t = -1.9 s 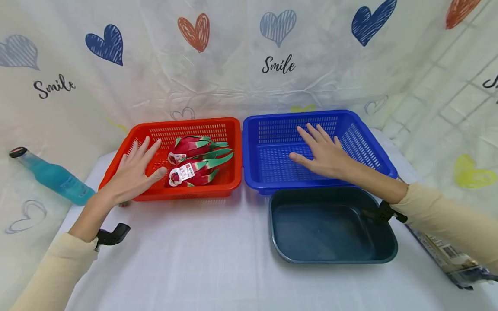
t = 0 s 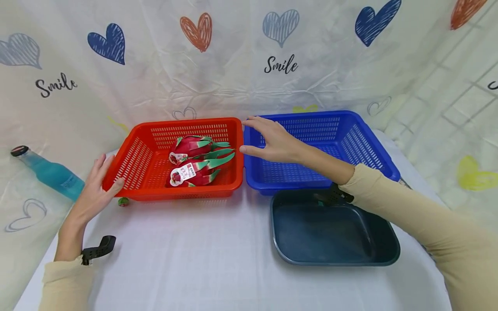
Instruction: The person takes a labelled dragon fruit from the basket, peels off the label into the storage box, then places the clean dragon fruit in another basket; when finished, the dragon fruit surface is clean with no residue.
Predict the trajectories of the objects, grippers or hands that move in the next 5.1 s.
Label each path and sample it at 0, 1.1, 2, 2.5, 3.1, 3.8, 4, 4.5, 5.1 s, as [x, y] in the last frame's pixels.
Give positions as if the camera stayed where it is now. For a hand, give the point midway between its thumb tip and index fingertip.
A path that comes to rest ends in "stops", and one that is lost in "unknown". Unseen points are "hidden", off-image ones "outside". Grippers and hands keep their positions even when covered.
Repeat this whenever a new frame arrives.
right hand: [247, 135] [192, 149] [186, 153] [187, 160] [190, 166] stops

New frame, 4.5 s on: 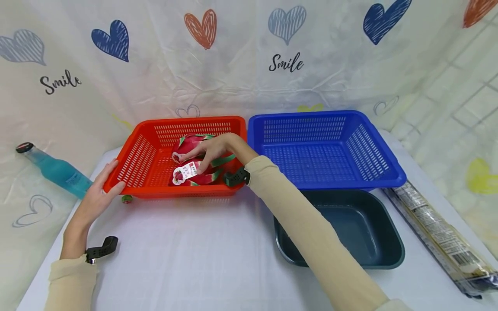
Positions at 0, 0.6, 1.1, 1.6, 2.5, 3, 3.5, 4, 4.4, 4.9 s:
red dragon fruit with green leaves: [199, 172] [199, 172] [199, 173] [200, 172] [199, 172] [195, 163] [189, 148] [177, 152] [187, 197] [203, 232]
white and red fruit label: [186, 172] [186, 172] [186, 173] [186, 172] [186, 171] [182, 160] [175, 136] [161, 138] [176, 186] [190, 219]
right hand: [193, 167] [192, 167] [191, 168] [192, 168] [192, 168] [189, 156] [186, 132] [177, 132] [191, 175] [207, 209]

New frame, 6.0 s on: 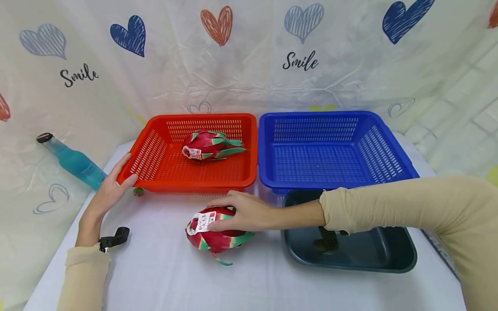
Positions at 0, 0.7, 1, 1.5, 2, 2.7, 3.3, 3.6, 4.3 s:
left hand: [138, 164] [138, 163] [138, 163] [138, 163] [146, 161] [211, 222] [211, 220] [213, 224] [213, 227]
right hand: [215, 218] [211, 216] [212, 219] [214, 224] [219, 222] [223, 216] [226, 216] [227, 217] [235, 224]

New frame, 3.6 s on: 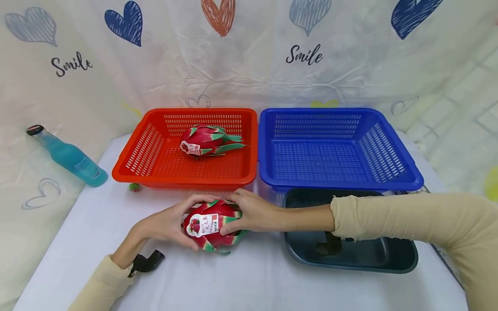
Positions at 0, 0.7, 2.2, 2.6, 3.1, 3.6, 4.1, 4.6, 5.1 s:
right hand: [227, 216] [235, 223] [206, 230] [205, 228] [205, 223] stops

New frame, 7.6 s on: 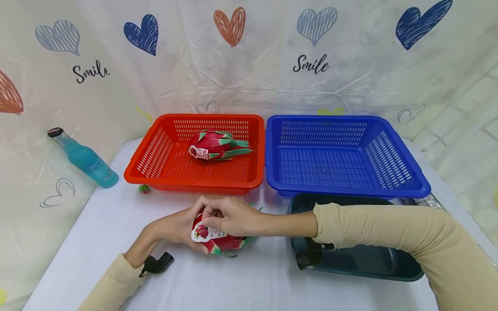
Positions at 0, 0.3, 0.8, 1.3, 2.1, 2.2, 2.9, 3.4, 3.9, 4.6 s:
white and red fruit label: [209, 232] [209, 232] [209, 233] [208, 232] [261, 226] [271, 223] [311, 217] [311, 225] [309, 221] [306, 219]
right hand: [210, 224] [211, 225] [212, 225] [210, 225] [264, 218] [274, 215] [312, 213] [315, 218] [312, 217] [311, 219]

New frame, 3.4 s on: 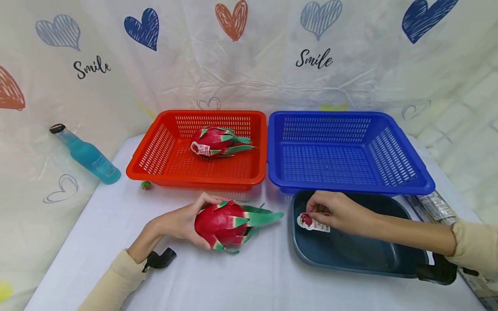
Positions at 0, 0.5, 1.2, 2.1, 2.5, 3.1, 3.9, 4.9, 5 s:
right hand: [317, 216] [315, 214] [313, 216] [315, 216] [317, 218] [318, 221] [318, 222] [324, 224] [324, 223]

